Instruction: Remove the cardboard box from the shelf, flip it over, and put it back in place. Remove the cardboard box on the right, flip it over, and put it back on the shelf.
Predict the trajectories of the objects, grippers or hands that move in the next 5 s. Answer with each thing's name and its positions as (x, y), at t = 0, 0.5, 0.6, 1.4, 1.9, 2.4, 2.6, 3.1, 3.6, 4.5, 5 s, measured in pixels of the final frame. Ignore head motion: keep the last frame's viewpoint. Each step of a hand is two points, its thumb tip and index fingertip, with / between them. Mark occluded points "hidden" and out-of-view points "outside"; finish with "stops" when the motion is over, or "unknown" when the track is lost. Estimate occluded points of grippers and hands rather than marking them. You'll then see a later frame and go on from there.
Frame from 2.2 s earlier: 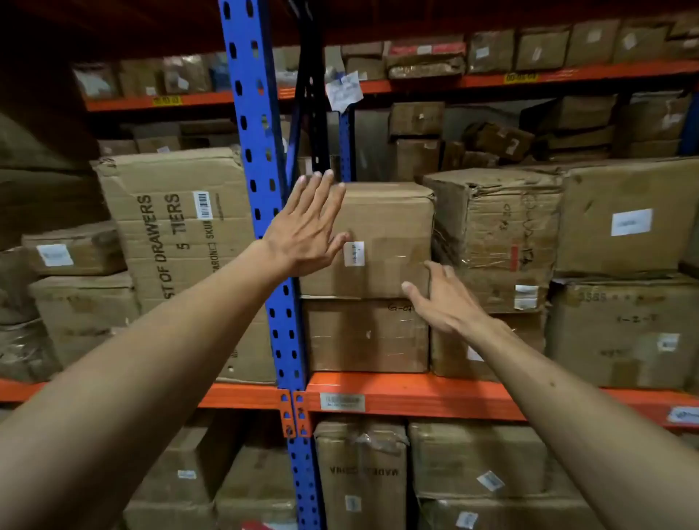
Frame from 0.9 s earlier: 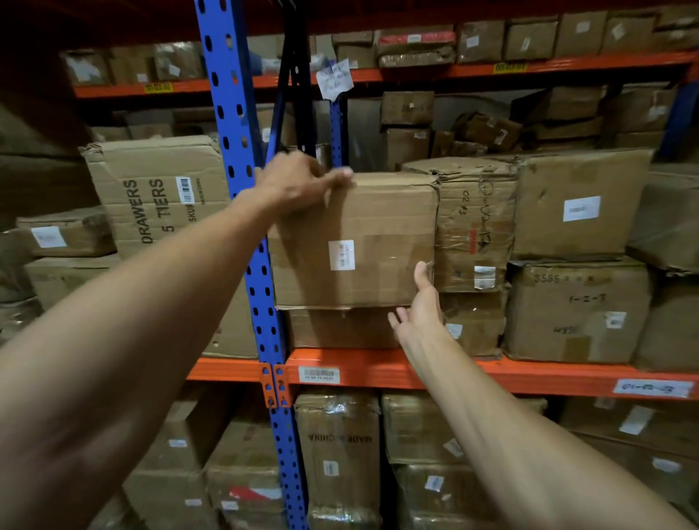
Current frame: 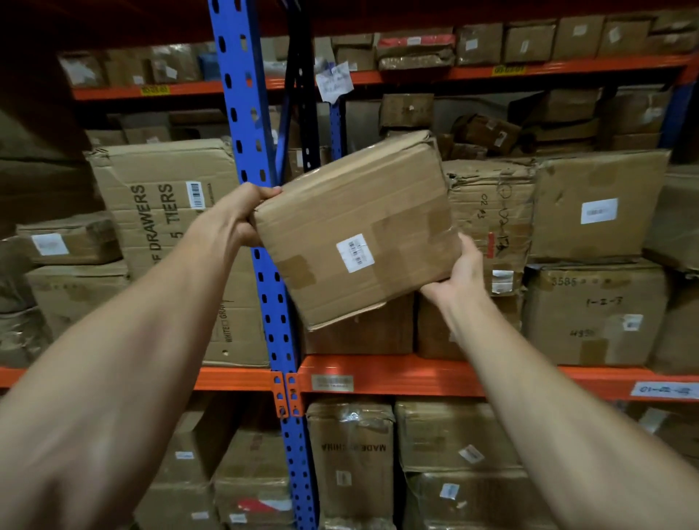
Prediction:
plain cardboard box with barcode label: (358, 232) (360, 208) (357, 223) (356, 208) (366, 216) (344, 226) (340, 224) (339, 220) (332, 221) stops
left hand: (284, 196)/(288, 202) (282, 245)/(293, 232) (282, 265)/(293, 252) (333, 221)/(282, 200) (334, 212)/(299, 181) (306, 220)/(299, 147) (301, 223)/(292, 157) (300, 221)/(296, 166) (329, 208)/(323, 149) (502, 218)/(479, 166) (498, 217)/(461, 173)
right hand: (450, 234)/(430, 229) (434, 159)/(423, 165) (415, 158)/(408, 165) (409, 126)/(425, 149) (422, 140)/(429, 158) (357, 277)/(380, 232) (359, 269)/(378, 231) (354, 265)/(375, 232) (382, 261)/(399, 232) (488, 271)/(500, 280) (491, 266)/(509, 274)

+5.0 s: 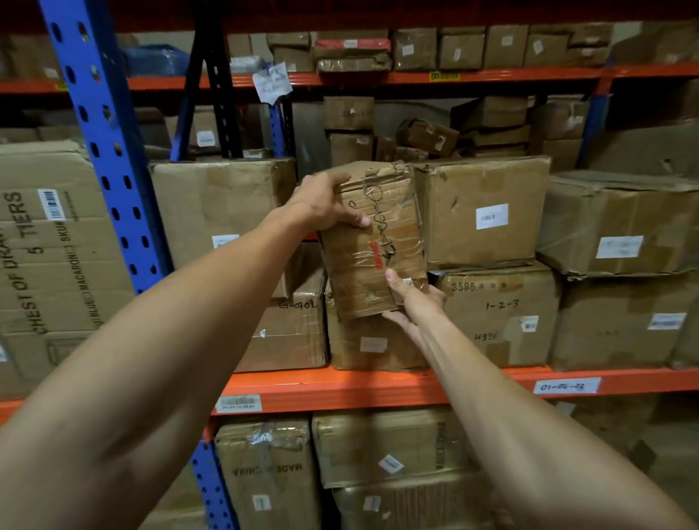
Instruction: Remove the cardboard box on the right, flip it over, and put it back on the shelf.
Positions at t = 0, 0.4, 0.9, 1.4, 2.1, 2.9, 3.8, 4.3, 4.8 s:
worn cardboard box with handwriting and red mark: (375, 243) (367, 229) (363, 245) (406, 313) (420, 316) (351, 289) (351, 262) (350, 259) (353, 254)
left hand: (376, 226)/(348, 179) (342, 211)/(311, 177) (312, 168)/(322, 211) (404, 180)/(344, 193) (245, 276)/(283, 308) (243, 241)/(301, 271) (312, 273)/(313, 215) (315, 268)/(314, 213) (384, 236)/(365, 184)
right hand: (382, 275)/(408, 282) (392, 250)/(441, 251) (437, 253)/(402, 270) (474, 353)/(421, 353) (603, 195)/(546, 237) (406, 201)/(427, 236) (365, 255)/(382, 218) (363, 252)/(381, 217) (446, 235)/(455, 219)

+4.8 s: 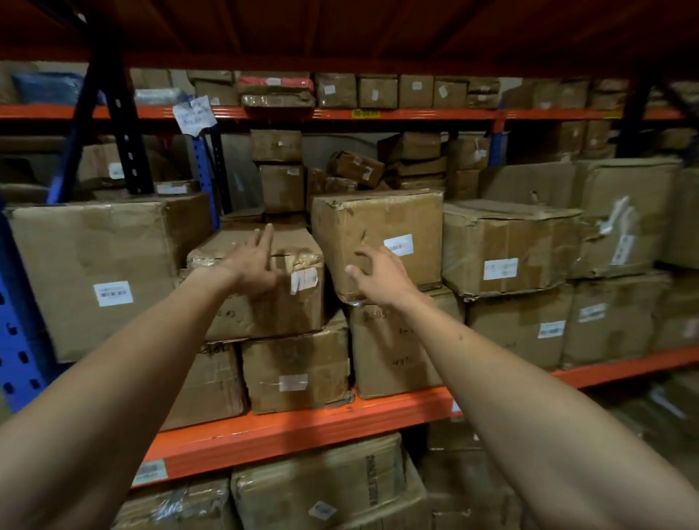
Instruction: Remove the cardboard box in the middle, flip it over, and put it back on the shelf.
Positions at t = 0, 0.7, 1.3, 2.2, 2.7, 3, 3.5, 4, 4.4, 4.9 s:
worn cardboard box with handwriting and red mark: (259, 293) (288, 299) stops
tan cardboard box with white label and small dent: (388, 243) (393, 245) (415, 260) (424, 303) (457, 269) (481, 273) (540, 292) (461, 303) (506, 289) (507, 263)
left hand: (289, 272)/(269, 221) (361, 212)/(347, 192) (383, 222)/(358, 205) (397, 215)/(356, 253) (375, 199)/(397, 256) (384, 222)/(413, 256) (431, 264)/(475, 289) (368, 280)/(400, 293) (428, 255)/(427, 290) (472, 150)/(464, 184)
right hand: (348, 268)/(358, 252) (442, 229)/(427, 256) (463, 244)/(452, 267) (486, 276)/(443, 318) (511, 173)/(496, 207) (554, 167)/(541, 200) (605, 175)/(596, 205) (532, 180)/(511, 206) (580, 264)/(525, 304) (567, 273)/(514, 275)

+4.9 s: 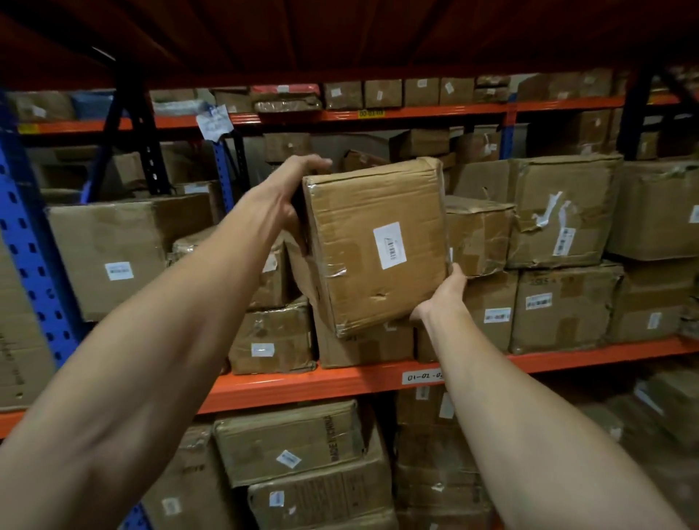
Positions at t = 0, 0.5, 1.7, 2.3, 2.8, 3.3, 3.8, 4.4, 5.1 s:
tan cardboard box with white label and small dent: (379, 248) (326, 220) (333, 263) (329, 248) (327, 242) stops
flat taped cardboard box marked 052: (481, 240) (481, 240) (481, 240) (481, 240) (481, 240) (481, 240) (436, 234) (525, 230) (657, 256)
left hand: (336, 162)/(337, 188) (249, 243)/(275, 238) (256, 252)/(288, 263) (308, 225)/(269, 194) (306, 241)/(288, 200) (306, 240)/(286, 200) (398, 203)/(377, 195) (431, 212)/(434, 249) (469, 220)/(482, 264)
right hand: (452, 259)/(415, 261) (402, 149)/(407, 170) (387, 177)/(385, 200) (370, 186)/(378, 192) (337, 225)/(377, 198) (352, 245)/(378, 227) (455, 222)/(463, 235) (482, 206)/(485, 239) (591, 238)/(537, 270)

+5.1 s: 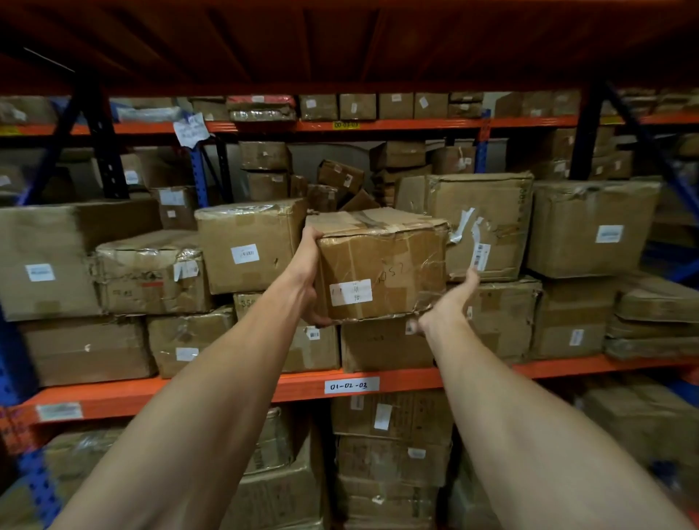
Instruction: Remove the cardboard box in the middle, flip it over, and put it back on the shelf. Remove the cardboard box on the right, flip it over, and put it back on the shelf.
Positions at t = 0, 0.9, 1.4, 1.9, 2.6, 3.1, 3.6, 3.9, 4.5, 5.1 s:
flat taped cardboard box marked 052: (382, 273) (369, 240) (360, 217) (339, 234) (332, 207) (330, 224) (342, 283) (359, 279) (353, 265) (353, 251)

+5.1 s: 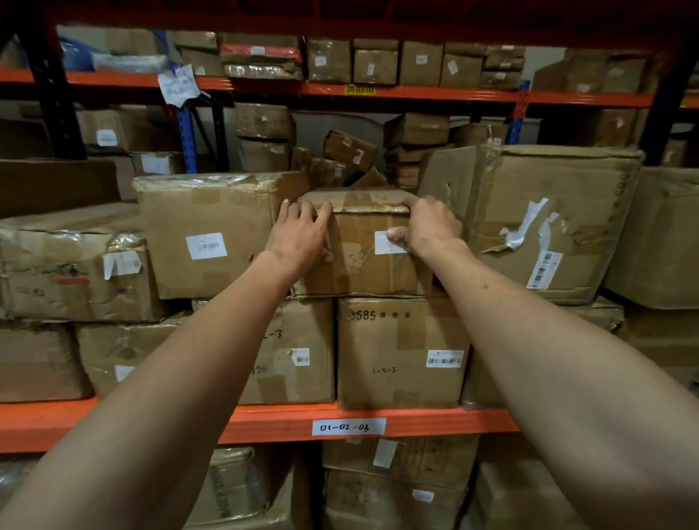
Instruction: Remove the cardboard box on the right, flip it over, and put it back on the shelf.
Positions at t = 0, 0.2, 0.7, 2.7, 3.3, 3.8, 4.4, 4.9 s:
flat taped cardboard box marked 052: (363, 251) (359, 252) (368, 252) (409, 240) stops
large cardboard box with torn white labels: (552, 226) (552, 226) (552, 226) outside outside outside (658, 268) (673, 277)
left hand: (330, 254)/(324, 199) (330, 255)/(325, 200) (399, 222)/(380, 157) (627, 92)/(594, 99) outside outside/(651, 85) (628, 224)/(509, 208) (625, 220)/(606, 110)
right hand: (389, 231)/(405, 205) (392, 236)/(410, 201) (531, 240)/(553, 232) outside/(689, 382) unknown

